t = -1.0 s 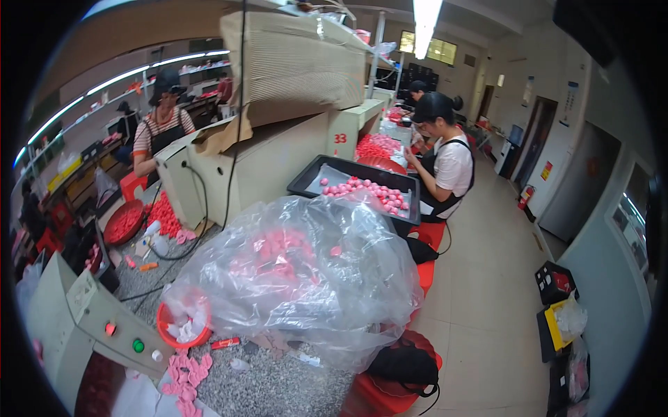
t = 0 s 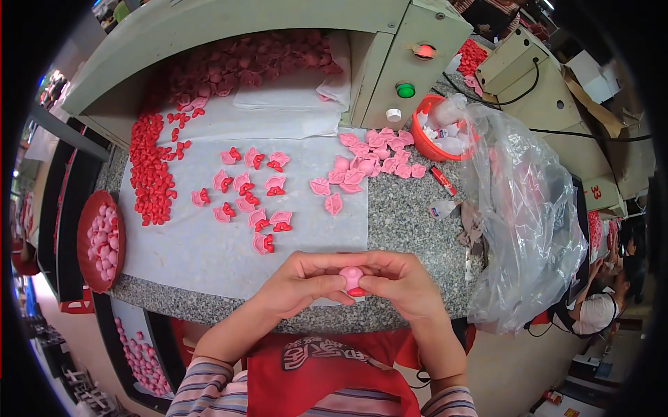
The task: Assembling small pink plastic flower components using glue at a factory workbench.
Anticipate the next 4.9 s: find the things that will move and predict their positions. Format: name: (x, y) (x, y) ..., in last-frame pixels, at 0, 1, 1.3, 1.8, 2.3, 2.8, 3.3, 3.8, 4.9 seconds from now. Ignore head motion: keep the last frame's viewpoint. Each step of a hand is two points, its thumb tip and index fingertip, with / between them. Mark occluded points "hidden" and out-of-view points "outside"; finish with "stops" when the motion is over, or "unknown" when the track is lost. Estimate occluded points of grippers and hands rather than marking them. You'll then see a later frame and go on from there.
assembled pink plastic toy with red bow: (353, 280) (336, 278) (338, 276) (338, 276) (343, 276) (340, 268) (323, 270) (329, 286) hidden
left hand: (345, 280)/(363, 258) (339, 274)/(354, 255) (340, 272)/(354, 254) (337, 274)/(351, 256) (342, 277)/(358, 253) (334, 279)/(332, 237) (322, 282)/(326, 248) (339, 306)/(340, 270) (102, 230)/(89, 227)
right hand: (360, 279)/(347, 258) (345, 281)/(331, 258) (343, 276)/(331, 257) (344, 278)/(332, 259) (350, 278)/(335, 257) (351, 275)/(345, 245) (328, 289)/(330, 257) (301, 328)/(315, 230) outside

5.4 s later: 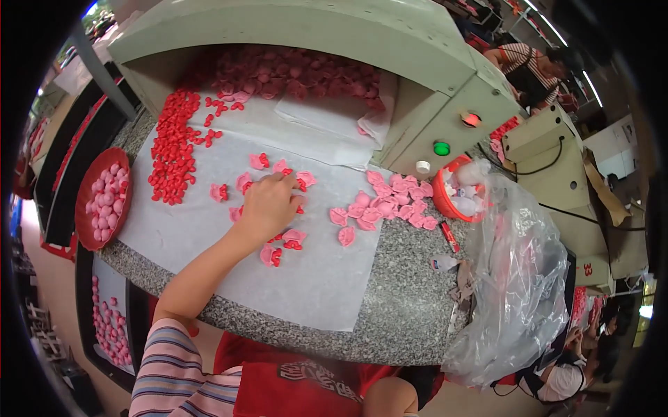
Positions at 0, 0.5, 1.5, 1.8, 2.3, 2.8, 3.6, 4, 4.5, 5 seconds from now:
pink plastic half shell with red bow: hidden (352, 269) (361, 281) (359, 282) (358, 284) (361, 285) (362, 288) (361, 288) (360, 288) (355, 285)
small translucent glue bottle: (445, 263) (445, 263) (385, 349) (383, 349) (380, 348) (385, 347) (385, 348) (385, 347) (387, 347) (395, 342)
left hand: (295, 196)/(290, 188) (348, 249)/(352, 252) (341, 268)/(363, 259) (339, 269)/(361, 260) (340, 272)/(360, 261) (343, 274)/(363, 263) (346, 274)/(366, 266) (345, 273)/(367, 267) (344, 271)/(364, 265) (340, 269)/(360, 262)
right hand: outside (437, 270)/(459, 267) (377, 351)/(392, 330) (367, 347)/(385, 330) (367, 345)/(385, 327) (371, 342)/(389, 326) (377, 344)/(389, 328) (376, 345)/(385, 329) (377, 343)/(386, 328) (381, 336)/(398, 320)

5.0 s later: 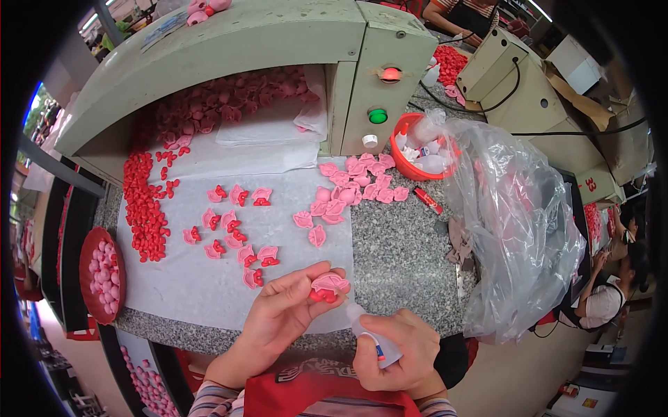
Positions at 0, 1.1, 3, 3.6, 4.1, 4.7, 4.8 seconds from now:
small translucent glue bottle: (375, 338) (389, 334) (371, 340) (365, 343) (363, 346) (366, 342) (380, 330)
left hand: (305, 277)/(328, 262) (298, 274)/(316, 255) (296, 270)/(315, 253) (296, 271)/(321, 257) (301, 273)/(324, 259) (302, 272)/(325, 258) (297, 270)/(319, 256)
right hand: (365, 332)/(372, 315) (374, 331)/(385, 312) (362, 339)/(370, 318) (356, 345)/(364, 322) (353, 347)/(361, 325) (355, 341)/(364, 318) (369, 329)/(382, 299)

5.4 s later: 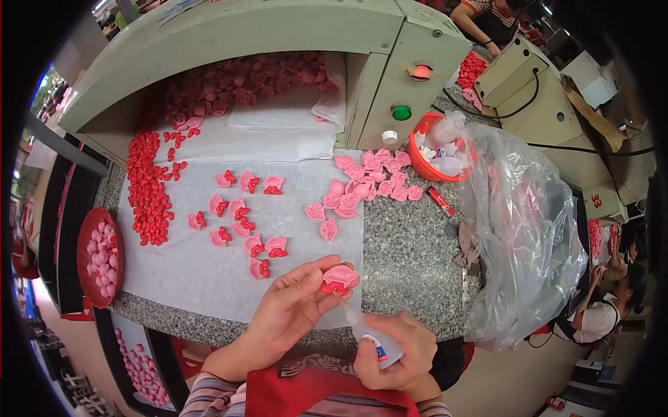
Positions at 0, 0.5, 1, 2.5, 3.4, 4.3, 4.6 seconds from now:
pink plastic half shell with red bow: (338, 279) (340, 279) (317, 264) (305, 265) (328, 279) (337, 287) (340, 290)
small translucent glue bottle: (376, 340) (378, 338) (437, 239) stops
plain pink plastic half shell: (329, 229) (329, 229) (329, 229) (357, 263) (363, 273) (335, 293) (337, 298)
left hand: (315, 269)/(337, 257) (317, 269)/(339, 257) (292, 256)/(311, 244) (280, 262)/(300, 247) (303, 275)/(321, 260) (321, 299)/(332, 274) (326, 305)/(337, 282)
right hand: (363, 336)/(375, 316) (365, 334)/(376, 314) (431, 246)/(443, 232) (364, 269)/(369, 255) (371, 281)/(372, 267) (341, 306)/(357, 287) (343, 309)/(357, 293)

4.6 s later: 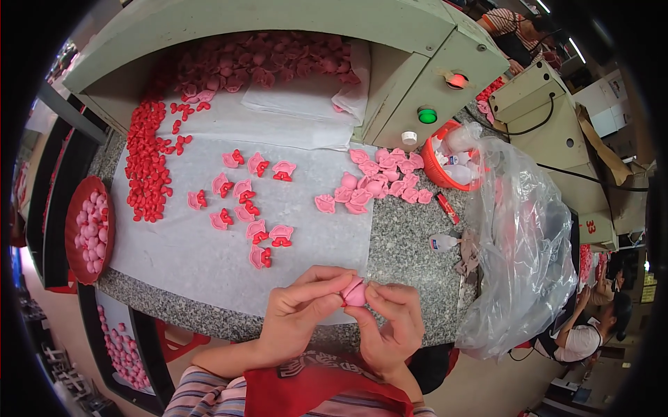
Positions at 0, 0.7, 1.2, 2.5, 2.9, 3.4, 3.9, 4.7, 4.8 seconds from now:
pink plastic half shell with red bow: (350, 287) (354, 294) (351, 299) (338, 305) (340, 307) (337, 306) (342, 304) (349, 325) (347, 330)
plain pink plastic half shell: (357, 296) (360, 301) (359, 305) (352, 310) (353, 312) (354, 311) (355, 309) (355, 324) (352, 327)
left hand: (334, 301)/(348, 278) (341, 314)/(357, 286) (341, 315)/(353, 294) (335, 311)/(332, 282) (337, 313)/(341, 292) (327, 310)/(335, 293) (332, 310)/(343, 292) (335, 325)/(355, 309) (333, 335)/(359, 318)
right hand: (348, 306)/(367, 291) (348, 310)/(367, 300) (343, 311)/(362, 308) (339, 324)/(356, 297) (338, 327)/(355, 303) (346, 322)/(359, 303) (343, 320)/(361, 310) (364, 326)/(343, 303) (364, 324)/(337, 304)

